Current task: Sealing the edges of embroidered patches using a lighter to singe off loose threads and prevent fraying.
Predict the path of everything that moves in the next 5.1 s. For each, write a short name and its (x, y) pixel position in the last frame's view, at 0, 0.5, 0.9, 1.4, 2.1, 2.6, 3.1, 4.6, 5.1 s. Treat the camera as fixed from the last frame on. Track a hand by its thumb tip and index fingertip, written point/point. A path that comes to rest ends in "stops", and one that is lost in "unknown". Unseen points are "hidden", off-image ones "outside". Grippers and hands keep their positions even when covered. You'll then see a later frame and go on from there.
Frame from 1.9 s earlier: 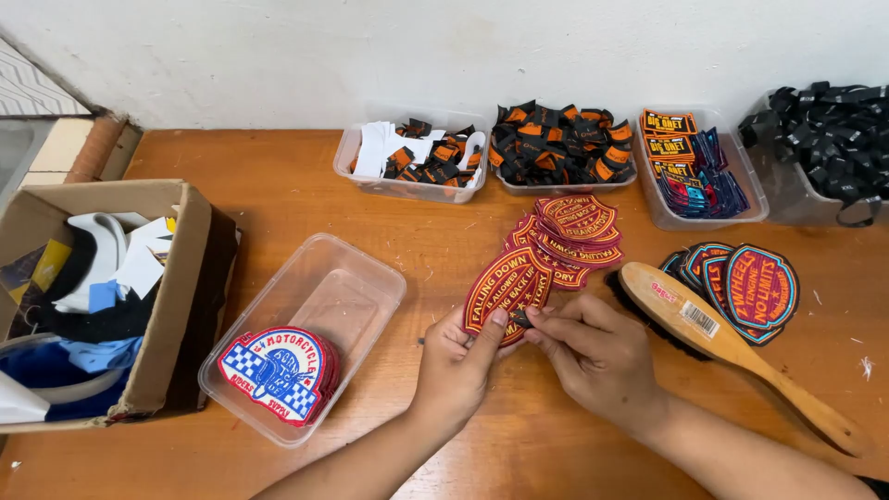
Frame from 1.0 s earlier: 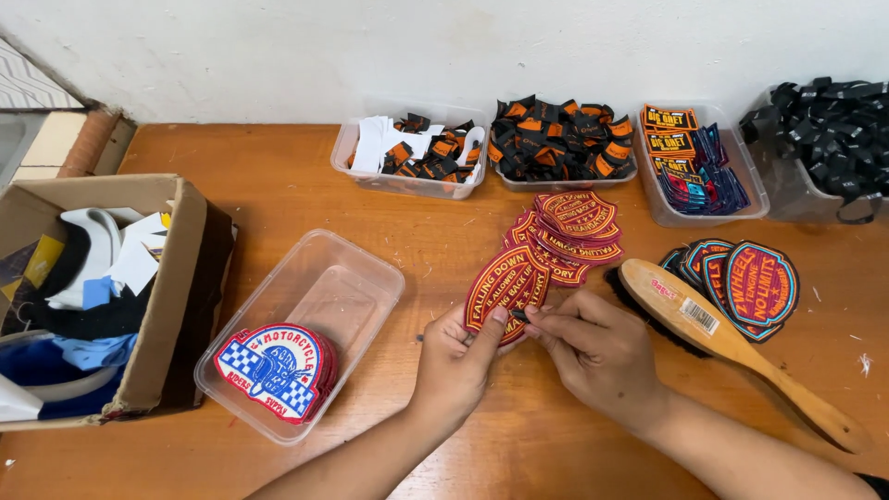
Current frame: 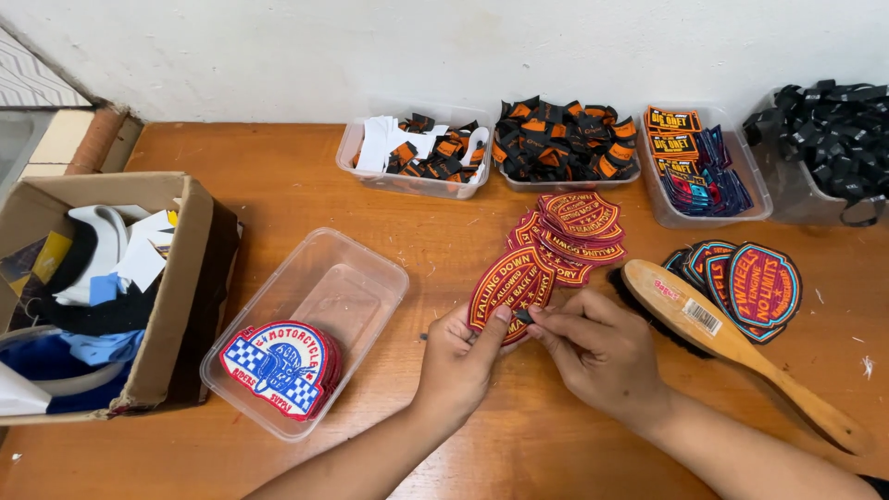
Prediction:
red shield-shaped embroidered patch with yellow lettering: (511, 294) (513, 295) (522, 307) (529, 303) (506, 291) (515, 296) (517, 297) (498, 310) (501, 316)
small black thread snips: (533, 319) (585, 314) (602, 313) (554, 329) (581, 305) (590, 306) (593, 303) (555, 355) (543, 348)
left hand: (506, 311)/(523, 299) (502, 309)/(521, 289) (504, 315)/(530, 302) (526, 332)/(545, 318) (501, 308)/(514, 287) (495, 306)/(521, 286) (518, 329)/(529, 299) (470, 300)/(524, 359) (480, 307)/(525, 366)
right hand: (533, 326)/(532, 316) (560, 316)/(562, 281) (570, 292)/(567, 290) (558, 331)/(540, 309) (568, 302)/(557, 292) (560, 293)/(562, 306) (567, 292)/(567, 313) (539, 360)/(546, 328) (528, 356)/(543, 311)

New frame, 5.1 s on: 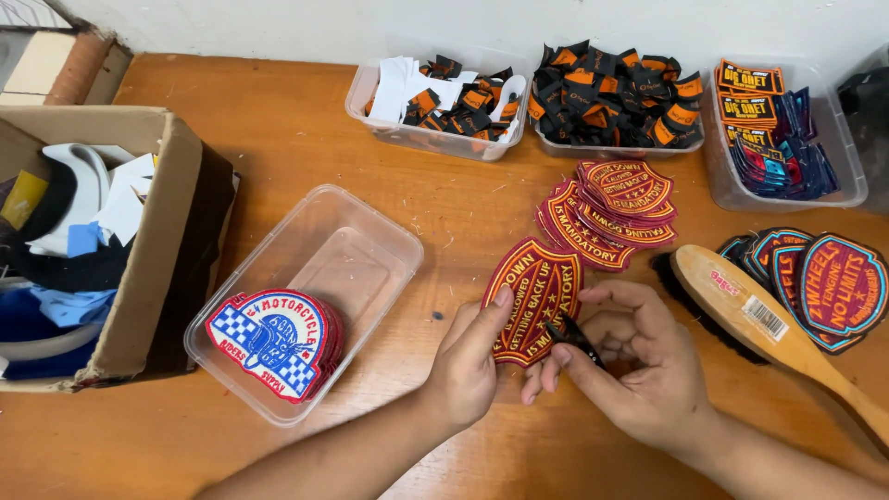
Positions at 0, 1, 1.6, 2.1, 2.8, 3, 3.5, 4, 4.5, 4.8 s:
small black thread snips: (578, 343) (582, 338) (587, 334) (596, 332) (605, 328) (597, 326) (585, 336) (588, 321) (578, 319) (579, 319)
left hand: (507, 291)/(554, 363) (512, 288)/(558, 365) (522, 283)/(559, 351) (533, 288)/(557, 336) (517, 282)/(570, 315) (516, 284)/(574, 307) (521, 286)/(565, 312) stops
right hand: (558, 351)/(581, 300) (566, 347)/(585, 312) (570, 342)/(597, 317) (601, 334)/(645, 321) (572, 334)/(589, 307) (575, 327)/(583, 310) (566, 336)/(560, 322) (577, 322)/(576, 310) (571, 326)/(570, 314) (572, 323)/(571, 316)

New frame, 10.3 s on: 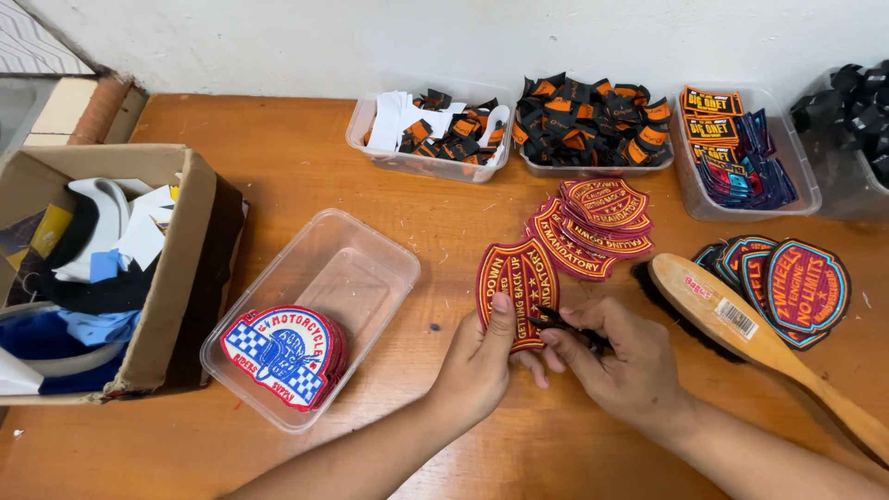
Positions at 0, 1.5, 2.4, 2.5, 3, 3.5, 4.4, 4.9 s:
red shield-shaped embroidered patch with yellow lettering: (517, 296) (518, 293) (519, 295) (518, 295) (523, 299) (522, 297) (546, 319) (542, 316)
small black thread snips: (572, 331) (572, 329) (573, 336) (572, 334) (578, 326) (577, 328) (623, 321) (621, 323)
left hand: (504, 298)/(562, 324) (509, 298)/(564, 329) (509, 301)/(555, 348) (508, 300)/(561, 335) (513, 306)/(555, 344) (512, 304)/(563, 333) (531, 326)/(547, 390) (523, 318)/(547, 370)
right hand: (552, 338)/(576, 331) (555, 340)/(571, 319) (557, 341)/(573, 332) (556, 339)/(577, 328) (558, 332)/(581, 318) (560, 331)/(573, 329) (598, 312)/(590, 335) (588, 317)/(585, 322)

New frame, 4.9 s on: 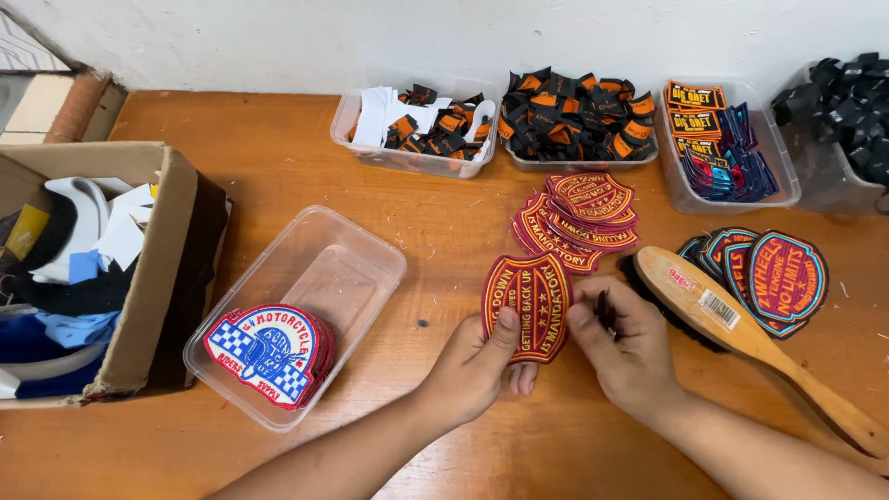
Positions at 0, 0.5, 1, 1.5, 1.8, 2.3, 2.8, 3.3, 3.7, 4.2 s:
red shield-shaped embroidered patch with yellow lettering: (528, 308) (515, 296) (528, 307) (522, 302) (526, 303) (502, 293) (523, 317) stops
small black thread snips: (606, 314) (606, 309) (601, 318) (589, 336) (580, 336) (605, 320) (557, 324) stops
left hand: (508, 310)/(534, 361) (493, 299)/(529, 360) (509, 309)/(531, 375) (509, 309)/(542, 349) (525, 331)/(530, 376) (489, 286)/(528, 340) (519, 306)/(536, 378) (518, 306)/(532, 383) (520, 306)/(532, 384) (526, 308)/(533, 388)
right hand: (574, 308)/(570, 313) (578, 305)/(575, 316) (555, 316)/(558, 314) (539, 323)/(541, 303) (565, 324)/(549, 318) (618, 344)/(578, 283) (576, 296)/(603, 327) (569, 297)/(597, 329) (577, 301)/(602, 330) (568, 305)/(593, 332)

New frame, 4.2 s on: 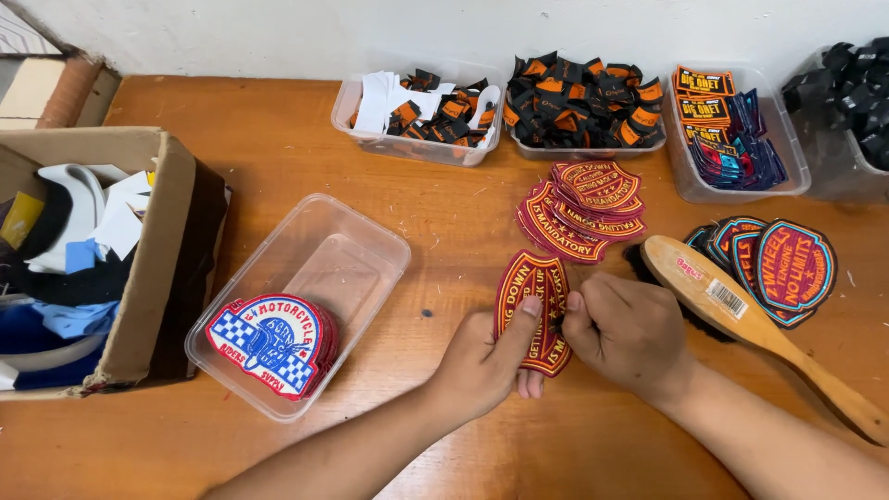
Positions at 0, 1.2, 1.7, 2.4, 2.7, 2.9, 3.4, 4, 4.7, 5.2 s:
red shield-shaped embroidered patch with yellow lettering: (532, 312) (534, 316) (497, 303) (505, 303) (498, 290) (496, 289) (500, 301) (496, 288) (499, 298) (476, 290)
small black thread snips: (561, 318) (632, 270) (562, 294) (592, 301) (604, 298) (600, 306) (596, 307) (589, 304) (598, 306) (576, 325)
left hand: (535, 299)/(541, 380) (517, 313)/(535, 366) (506, 306)/(507, 287) (495, 303)/(509, 287) (480, 288)/(500, 272) (475, 288)/(496, 265) (484, 300)/(519, 304) (487, 293)/(517, 290) (527, 326)/(534, 301) (517, 317)/(523, 286)
right hand: (577, 296)/(602, 323) (600, 251)/(582, 261) (521, 304)/(529, 281) (555, 293)/(543, 290) (563, 289)/(553, 281) (541, 313)/(548, 288) (556, 299)/(542, 301) (557, 296)/(539, 281) (568, 297)/(561, 311) (603, 302)/(548, 316)

